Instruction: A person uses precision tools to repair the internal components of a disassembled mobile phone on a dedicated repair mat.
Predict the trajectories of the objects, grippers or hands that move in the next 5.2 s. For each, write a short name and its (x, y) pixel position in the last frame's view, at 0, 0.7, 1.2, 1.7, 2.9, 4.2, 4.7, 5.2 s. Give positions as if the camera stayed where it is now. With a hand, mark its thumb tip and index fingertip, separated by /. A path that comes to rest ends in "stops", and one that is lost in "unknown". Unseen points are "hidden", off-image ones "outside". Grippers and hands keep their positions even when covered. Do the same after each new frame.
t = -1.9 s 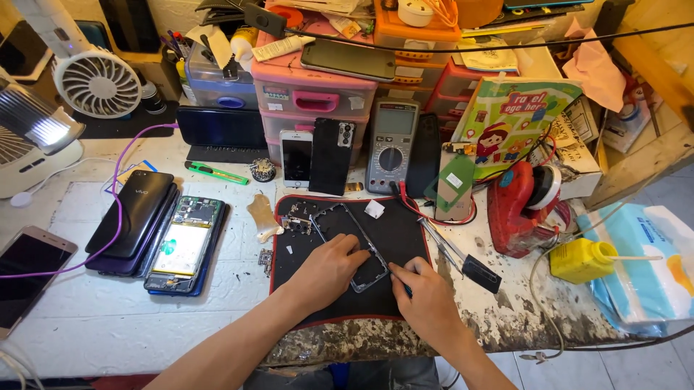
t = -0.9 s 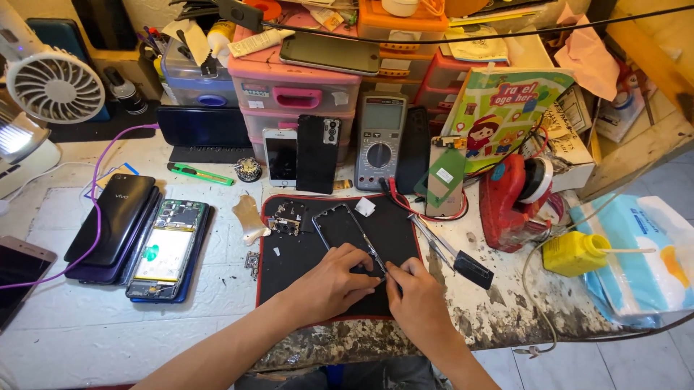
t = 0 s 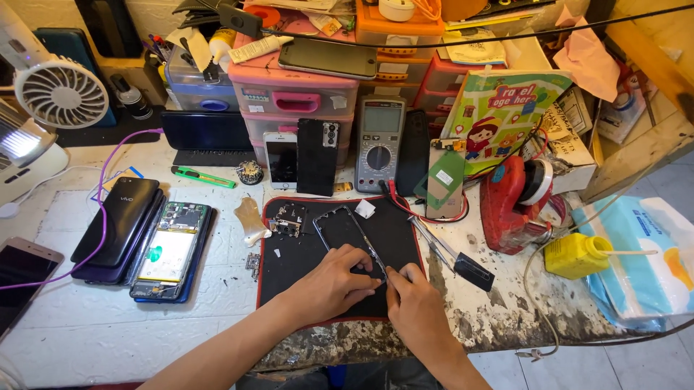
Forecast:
blue precision screwdriver: hidden hidden hidden hidden hidden (376, 246) (379, 237) (385, 233)
left hand: (371, 293)/(378, 285) (372, 292)/(375, 287) (373, 292)/(379, 284) (372, 292)/(376, 285) (373, 292)/(379, 285) (377, 295)/(363, 294) (375, 294)/(365, 290) (376, 292)/(370, 284)
right hand: (388, 285)/(385, 267) (385, 276)/(384, 261) (389, 283)/(386, 267) (387, 277)/(384, 263) (382, 274)/(382, 261) (365, 247)/(374, 243) (371, 237)/(378, 250) (371, 239)/(381, 239)

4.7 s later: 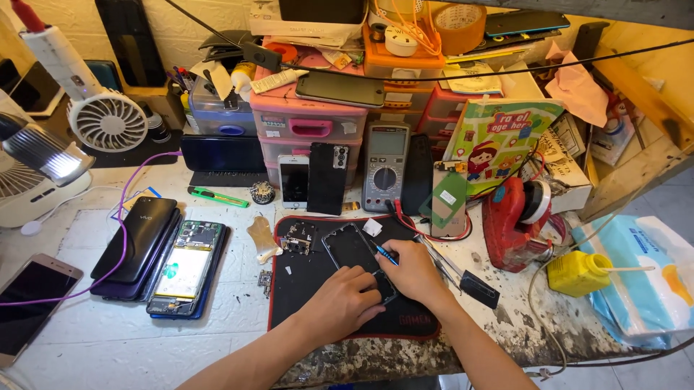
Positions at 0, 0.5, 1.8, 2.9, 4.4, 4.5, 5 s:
blue precision screwdriver: (385, 253) (391, 250) (409, 300) (410, 302) (404, 279) (405, 277) (408, 262)
left hand: (382, 310)/(372, 306) (383, 308)/(377, 299) (383, 304)/(385, 263) (382, 306)/(383, 264) (370, 279)/(366, 247) (368, 280)/(366, 245) (366, 272)/(359, 233)
right hand: (377, 254)/(384, 266) (377, 256)/(387, 256) (397, 293)/(390, 275) (396, 294)/(388, 277) (392, 282)/(391, 286) (393, 281)/(391, 284) (391, 267)/(388, 272)

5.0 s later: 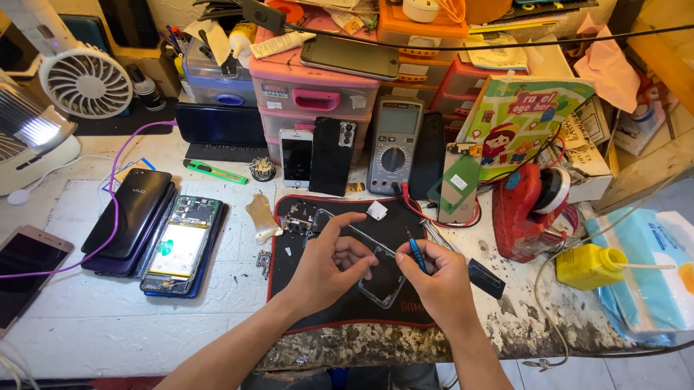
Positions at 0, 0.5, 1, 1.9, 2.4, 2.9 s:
blue precision screwdriver: (416, 251) (408, 291) (404, 291) (404, 290) (402, 285) (398, 288)
left hand: (373, 261)/(367, 219) (375, 270)/(383, 252) (374, 269)/(387, 257) (376, 268)/(379, 258) (377, 268)/(389, 254) (375, 265)/(384, 253)
right hand: (399, 255)/(395, 260) (398, 284)/(391, 270) (394, 288)/(395, 268) (396, 286)/(390, 268) (396, 281)/(393, 263) (392, 281)/(388, 266)

